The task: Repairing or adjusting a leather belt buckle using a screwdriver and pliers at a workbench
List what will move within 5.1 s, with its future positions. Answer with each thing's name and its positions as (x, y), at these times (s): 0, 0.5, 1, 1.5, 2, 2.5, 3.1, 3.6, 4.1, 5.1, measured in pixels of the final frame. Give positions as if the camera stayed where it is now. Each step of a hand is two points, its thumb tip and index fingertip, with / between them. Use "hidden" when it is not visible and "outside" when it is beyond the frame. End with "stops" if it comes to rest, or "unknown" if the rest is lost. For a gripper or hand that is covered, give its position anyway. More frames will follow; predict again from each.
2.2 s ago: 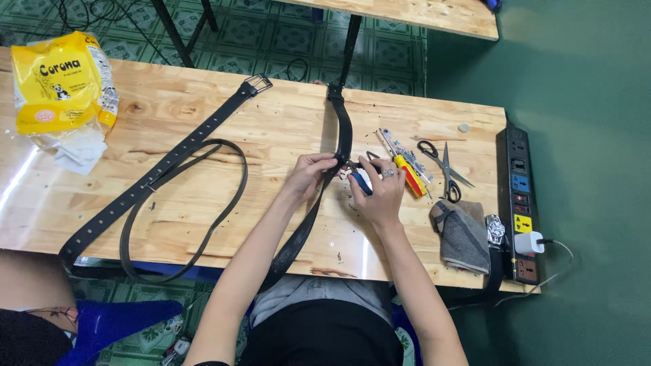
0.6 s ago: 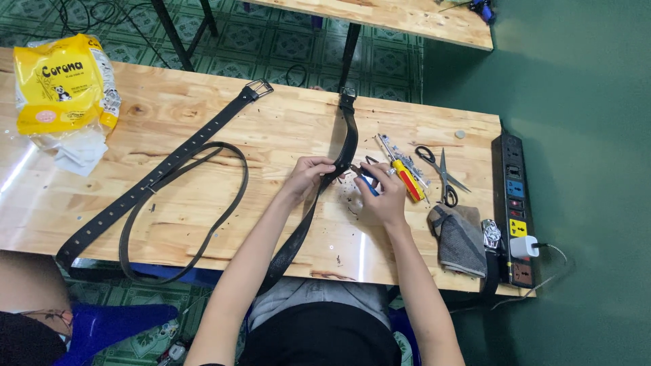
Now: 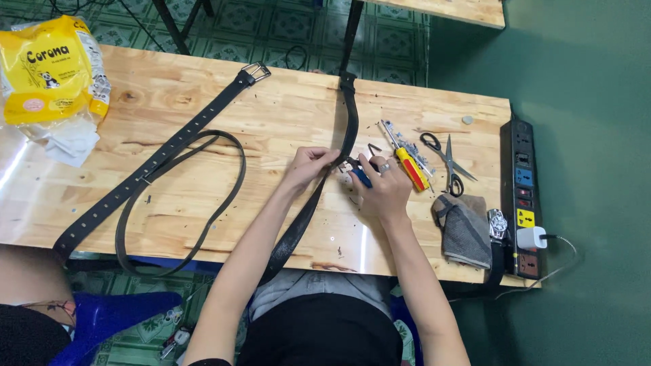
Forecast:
blue-handled pliers: (360, 173) (359, 171) (355, 169) (356, 183) (373, 165) (365, 170) stops
left hand: (341, 155)/(342, 154) (344, 154)/(342, 148) (346, 158)/(340, 150) (348, 161)/(345, 153) (337, 152)/(334, 157) (336, 156)/(337, 149) (336, 162)/(328, 145) (335, 156)/(334, 149) stops
right hand: (353, 169)/(359, 158) (347, 168)/(353, 162) (349, 166)/(354, 153) (353, 164)/(347, 179) (373, 159)/(369, 155) (356, 171)/(367, 158) (358, 175)/(372, 163) stops

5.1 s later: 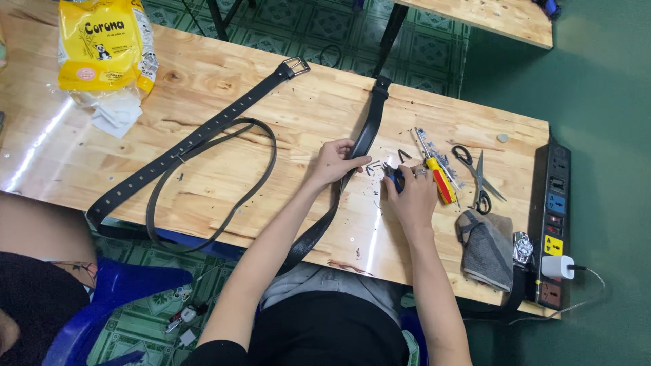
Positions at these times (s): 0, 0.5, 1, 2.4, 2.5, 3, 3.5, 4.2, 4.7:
blue-handled pliers: (395, 177) (401, 171) (396, 172) (377, 180) (378, 180) (391, 175) (382, 179) (384, 178) (391, 174)
left hand: (371, 162)/(365, 151) (366, 161)/(365, 147) (370, 150)/(367, 150) (371, 157)/(368, 152) (372, 158)/(368, 152) (369, 152)/(368, 148) (369, 154)/(368, 150) (366, 151)/(366, 147) (367, 154)/(368, 133)
right hand: (386, 179)/(399, 169) (391, 169)/(405, 158) (386, 170)/(401, 160) (372, 176)/(381, 165) (373, 177)/(382, 166) (381, 172)/(392, 161) (375, 177)/(383, 163) (374, 174)/(384, 164) (380, 171)/(393, 157)

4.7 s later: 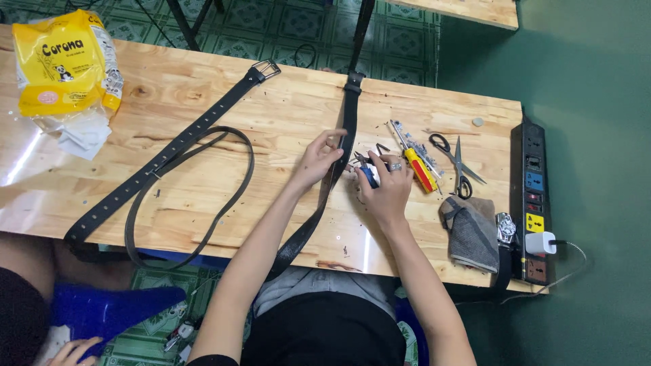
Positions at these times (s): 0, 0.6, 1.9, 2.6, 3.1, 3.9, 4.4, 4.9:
left hand: (344, 152)/(343, 130) (348, 156)/(350, 154) (344, 149)/(337, 140) (343, 152)/(339, 146) stops
right hand: (357, 167)/(369, 152) (357, 170)/(364, 155) (361, 171)/(375, 158) (352, 177)/(359, 162) (352, 176)/(359, 163) (351, 178)/(358, 167) (352, 176)/(359, 165) (353, 174)/(362, 161)

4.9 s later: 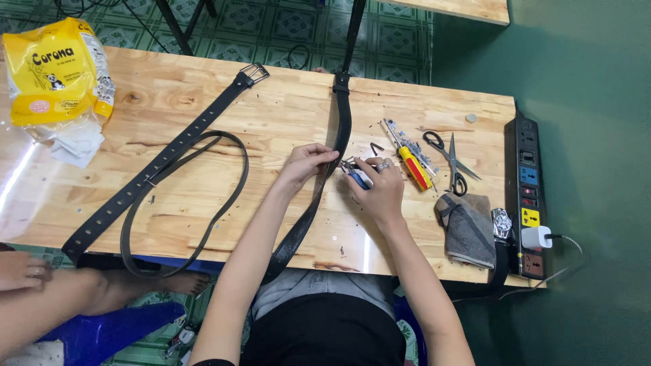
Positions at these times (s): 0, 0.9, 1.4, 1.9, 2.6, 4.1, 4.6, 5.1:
blue-handled pliers: (357, 176) (352, 178) (355, 175) (360, 173) (351, 175) (354, 176) (368, 168) (352, 175)
right hand: (346, 174)/(355, 161) (344, 179)/(350, 167) (341, 172)/(344, 165) (350, 169)/(356, 157) (344, 174)/(348, 162) (338, 174)/(340, 163) (355, 163)/(354, 153) (342, 174)/(346, 160)

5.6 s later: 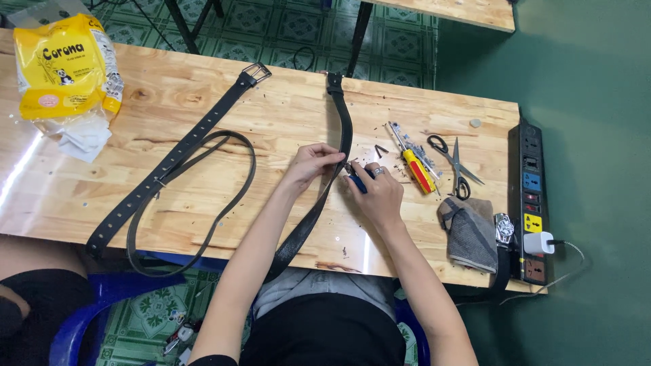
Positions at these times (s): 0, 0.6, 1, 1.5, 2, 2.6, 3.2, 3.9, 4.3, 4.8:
blue-handled pliers: (356, 178) (359, 177) (357, 178) (357, 177) (366, 172) (364, 173) (367, 171) (375, 173) stops
left hand: (345, 156)/(341, 151) (343, 153)/(339, 150) (344, 158)/(340, 152) (343, 156)/(340, 151) (342, 156)/(336, 143) (348, 157)/(351, 155) (336, 150)/(335, 149) (315, 153)/(320, 139) (331, 149)/(328, 142) (324, 149)/(326, 136)
right hand: (348, 177)/(353, 166) (348, 175)/(354, 163) (348, 177)/(353, 165) (348, 178)/(353, 168) (355, 171)/(359, 161) (357, 171)/(361, 158) (358, 170)/(365, 158) (368, 174)/(378, 165) stops

